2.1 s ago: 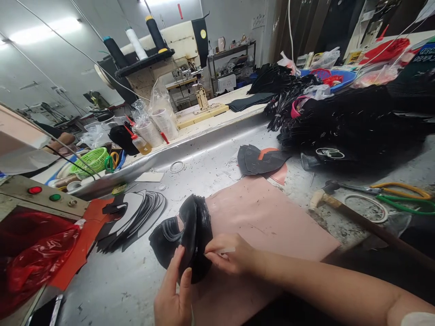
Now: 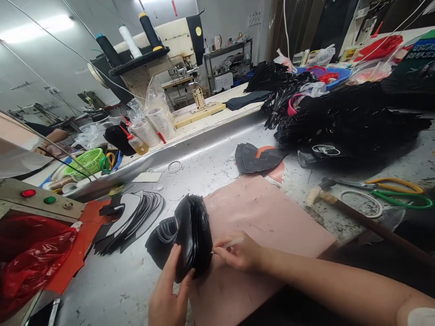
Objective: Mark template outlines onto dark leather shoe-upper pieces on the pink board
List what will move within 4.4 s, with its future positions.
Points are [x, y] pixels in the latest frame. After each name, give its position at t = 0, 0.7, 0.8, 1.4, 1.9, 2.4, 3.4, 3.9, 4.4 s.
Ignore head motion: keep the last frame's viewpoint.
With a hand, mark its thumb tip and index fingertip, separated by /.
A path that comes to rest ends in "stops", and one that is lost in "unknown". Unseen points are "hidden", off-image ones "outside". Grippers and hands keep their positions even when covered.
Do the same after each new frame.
stack of glossy black leather pieces: [182, 237] [183, 233] [184, 234] [184, 232] [185, 232] [185, 231] [187, 231] stops
white marking pen: [227, 245] [225, 253] [226, 252] [235, 235] [221, 251] [228, 238] [224, 248] [233, 232] [226, 240]
left hand: [189, 270]/[179, 247] [191, 268]/[181, 244] [192, 268]/[183, 244] [199, 266]/[187, 243] [186, 265]/[176, 241] [193, 265]/[181, 242] [192, 266]/[181, 243] [201, 263]/[186, 241] [189, 264]/[173, 242]
right hand: [216, 249]/[213, 254] [213, 257]/[210, 260] [214, 256]/[211, 260] [223, 238]/[219, 244] [210, 254]/[206, 257] [214, 241]/[210, 245] [214, 252]/[210, 256] [222, 235]/[217, 239] [217, 243]/[213, 246]

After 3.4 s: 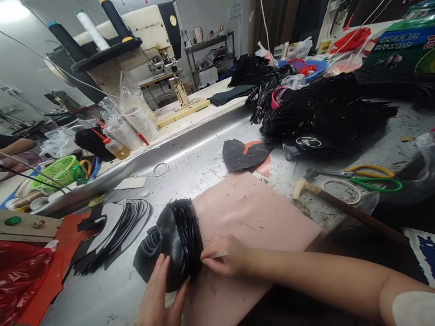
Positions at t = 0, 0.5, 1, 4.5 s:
stack of glossy black leather pieces: [171, 244] [171, 243] [172, 243] [174, 127]
white marking pen: [215, 255] [223, 237] [216, 246] hidden
left hand: [182, 279]/[167, 258] [191, 273]/[173, 254] [178, 278]/[158, 257] [176, 232]/[176, 224]
right hand: [204, 261]/[200, 266] [211, 242]/[207, 247] [206, 251]/[203, 255] [196, 184]/[197, 179]

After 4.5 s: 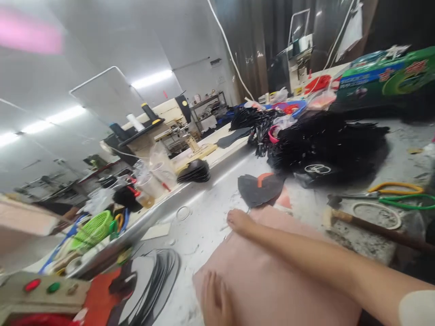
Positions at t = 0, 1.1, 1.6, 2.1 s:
stack of grey and black shoe uppers: [146, 290] outside outside [243, 314]
right hand: [224, 226]/[224, 221] outside/[157, 302] outside/[216, 305] [231, 292]/[222, 269]

